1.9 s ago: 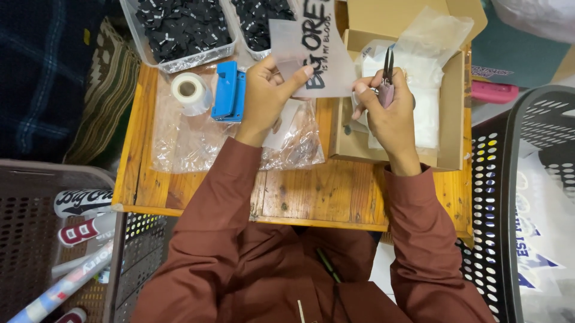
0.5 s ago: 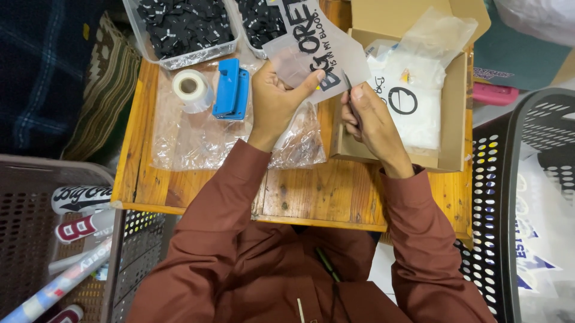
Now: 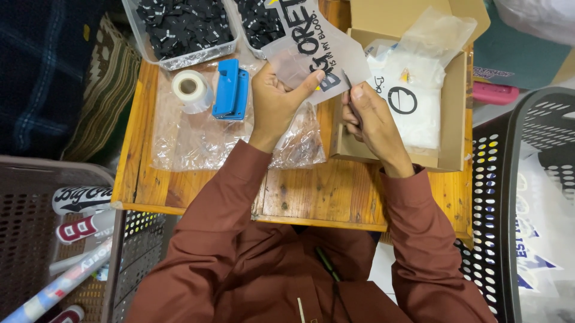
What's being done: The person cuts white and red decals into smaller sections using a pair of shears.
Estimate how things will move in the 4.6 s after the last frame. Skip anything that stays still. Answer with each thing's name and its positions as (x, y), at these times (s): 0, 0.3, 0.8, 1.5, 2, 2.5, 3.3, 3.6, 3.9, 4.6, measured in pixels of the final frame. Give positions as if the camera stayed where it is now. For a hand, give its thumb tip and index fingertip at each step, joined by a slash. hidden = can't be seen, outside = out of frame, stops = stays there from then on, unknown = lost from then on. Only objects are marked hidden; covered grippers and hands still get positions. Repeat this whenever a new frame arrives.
pink-handled thread snips: (351, 97) (351, 94) (355, 98) (359, 102) (359, 103) (360, 102) (369, 103) (372, 82) (369, 80) hidden
BIG ORET IS IN MY BLOOD decal: (314, 52) (314, 52) (324, 60) (328, 63) (329, 65) (329, 64) (328, 90) (341, 97) stops
left hand: (322, 74)/(310, 55) (323, 75)/(313, 60) (330, 84)/(320, 78) (334, 88)/(323, 74) (341, 89)/(329, 71) (330, 85)/(318, 58) (329, 81)/(327, 72) (342, 95)/(338, 80) (333, 85)/(328, 72) (338, 87)/(331, 78)
right hand: (355, 89)/(345, 106) (355, 89)/(347, 108) (358, 88)/(357, 106) (361, 84)/(352, 104) (361, 83)/(353, 106) (361, 86)/(365, 112) (369, 94)/(355, 103) (380, 83)/(362, 102) (376, 80)/(363, 99) (358, 95)/(346, 101)

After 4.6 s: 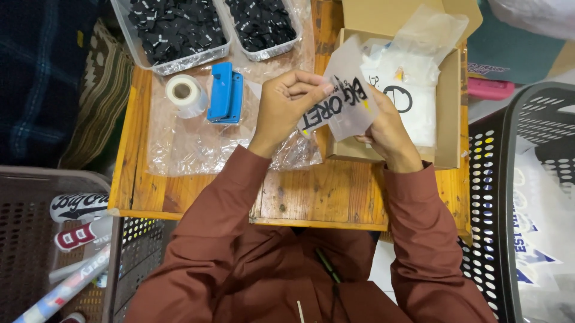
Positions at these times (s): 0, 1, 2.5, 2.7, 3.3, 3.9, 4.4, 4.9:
pink-handled thread snips: hidden (344, 93) (339, 87) (339, 87) (339, 88) (375, 99) (438, 60) (448, 64)
BIG ORET IS IN MY BLOOD decal: (340, 99) (341, 116) (345, 116) (345, 116) (348, 115) (335, 77) (389, 53) (402, 53)
small translucent film scrap: hidden hidden hidden hidden hidden (307, 70) (316, 88) (318, 76)
left hand: (332, 88)/(325, 78) (339, 104)/(336, 94) (340, 107)/(339, 98) (340, 107)/(340, 97) (340, 106)/(339, 99) (317, 78)/(311, 73) (292, 59)/(297, 64) (324, 102)/(322, 76)
right hand: (353, 94)/(340, 101) (354, 90)/(346, 102) (341, 109)/(350, 107) (341, 108)/(350, 108) (352, 101)/(351, 103) (380, 74)/(356, 79) (415, 65)/(426, 60) (428, 60)/(441, 48)

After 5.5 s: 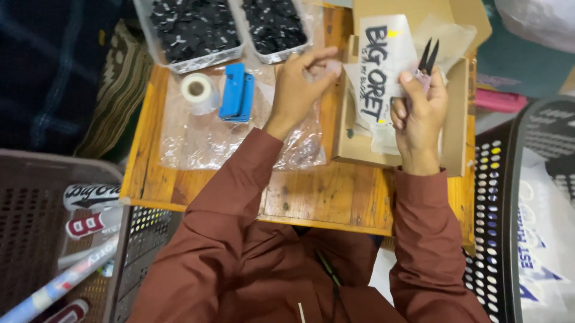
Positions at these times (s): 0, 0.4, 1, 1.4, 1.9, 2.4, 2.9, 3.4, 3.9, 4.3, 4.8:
pink-handled thread snips: (424, 72) (400, 78) (395, 74) (378, 70) (390, 77) (395, 75) (398, 75) (410, 68) (407, 69) (414, 67) (399, 84)
BIG ORET IS IN MY BLOOD decal: (377, 72) (354, 84) (349, 84) (336, 89) (336, 95) (338, 93) (333, 71) (333, 65) (335, 66) (343, 66) (326, 54)
large translucent film offcut: (267, 93) (267, 93) (275, 110) (284, 122) stops
left hand: (337, 71)/(337, 51) (283, 113)/(285, 94) (292, 129)/(290, 111) (328, 79)/(318, 52) (326, 86)/(321, 71) (326, 86)/(320, 74) (314, 72)/(305, 61) (311, 70)/(305, 61) (309, 70)/(297, 56) (313, 74)/(307, 60) (300, 65)/(295, 61)
right hand: (403, 75)/(417, 79) (380, 80)/(389, 78) (379, 78)/(385, 73) (357, 81)/(369, 76) (371, 82)/(377, 71) (373, 79)/(382, 71) (372, 81)/(384, 68) (386, 70)/(398, 61) (383, 73)/(395, 63) (391, 69)/(401, 61) (379, 86)/(389, 87)

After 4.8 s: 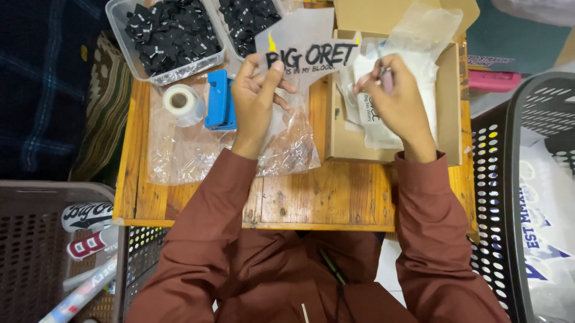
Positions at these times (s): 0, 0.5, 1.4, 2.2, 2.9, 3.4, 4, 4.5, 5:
pink-handled thread snips: (386, 76) (339, 98) (273, 89) (207, 115) (395, 78) (437, 61) (378, 91) (367, 97) (367, 96)
BIG ORET IS IN MY BLOOD decal: (308, 52) (296, 44) (289, 43) (310, 52) (330, 72) (313, 57) (262, 117) (277, 107) (261, 114)
left hand: (282, 66)/(277, 61) (265, 59)/(260, 58) (259, 58)/(254, 54) (279, 65)/(268, 53) (303, 77)/(295, 73) (277, 60)/(274, 56) (263, 82)/(267, 86) (264, 75)/(271, 70) (256, 81)/(259, 78)
right hand: (366, 80)/(376, 80) (344, 112)/(347, 105) (236, 106)/(243, 84) (176, 122)/(194, 118) (368, 76)/(377, 88) (417, 53)/(406, 64) (360, 94)/(381, 108) (359, 104)/(374, 114) (358, 100)/(372, 113)

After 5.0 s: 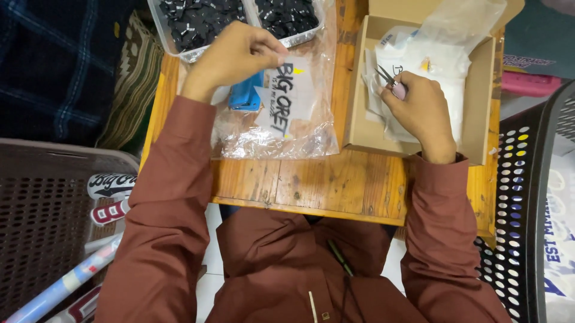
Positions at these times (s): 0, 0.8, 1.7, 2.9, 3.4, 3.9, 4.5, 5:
pink-handled thread snips: (394, 85) (400, 80) (401, 78) (399, 81) (398, 80) (398, 80) (406, 82) (399, 88)
BIG ORET IS IN MY BLOOD decal: (284, 97) (313, 121) (313, 121) (313, 121) (313, 121) (313, 121) (313, 121) (296, 145)
large translucent film offcut: (287, 111) (274, 122) (200, 99) (203, 132) (194, 128) (179, 132) (184, 130) (184, 130)
left hand: (283, 62)/(286, 59) (287, 106)/(301, 76) (186, 89)/(192, 78) (184, 130)/(185, 106) (174, 125)/(172, 118) (165, 130)/(160, 107) (270, 126)/(275, 102) (296, 123)/(309, 87)
right hand: (384, 89)/(397, 103) (384, 79)/(392, 86) (384, 78)/(394, 80) (382, 82)/(389, 84) (382, 80)/(388, 83) (379, 79)/(388, 83) (389, 81)/(400, 82) (379, 97)/(390, 97)

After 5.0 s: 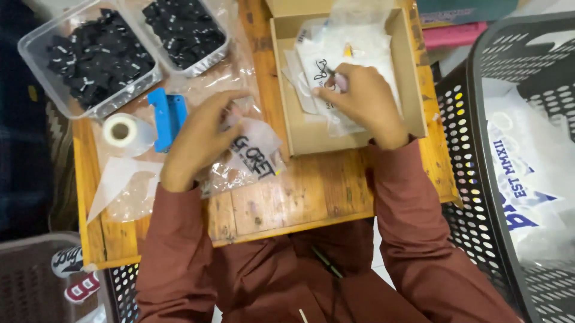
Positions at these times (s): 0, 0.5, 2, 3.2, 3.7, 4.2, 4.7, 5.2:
pink-handled thread snips: (337, 79) (389, 77) (363, 41) (360, 44) (406, 55) (335, 70) (439, 42) (392, 61)
BIG ORET IS IN MY BLOOD decal: (252, 151) (260, 117) (258, 127) stops
Big Oret round logo decal: (323, 76) (357, 82) (294, 62) (275, 60) (238, 108) (236, 97) (224, 103) (224, 103)
red and white Indonesia emblem decal: hidden hidden hidden hidden (358, 63) (359, 56) (380, 33) (337, 76)
left hand: (243, 129)/(249, 91) (273, 126)/(271, 80) (274, 68)/(279, 66) (256, 65)/(261, 59) (228, 120)/(233, 104) (258, 144)/(261, 110) (318, 90)/(309, 50) (315, 90)/(308, 32)
right hand: (320, 91)/(330, 89) (361, 90)/(381, 75) (333, 46)/(338, 42) (326, 47)/(340, 43) (378, 65)/(394, 56) (335, 88)/(341, 80) (399, 57)/(428, 45) (364, 87)/(382, 68)

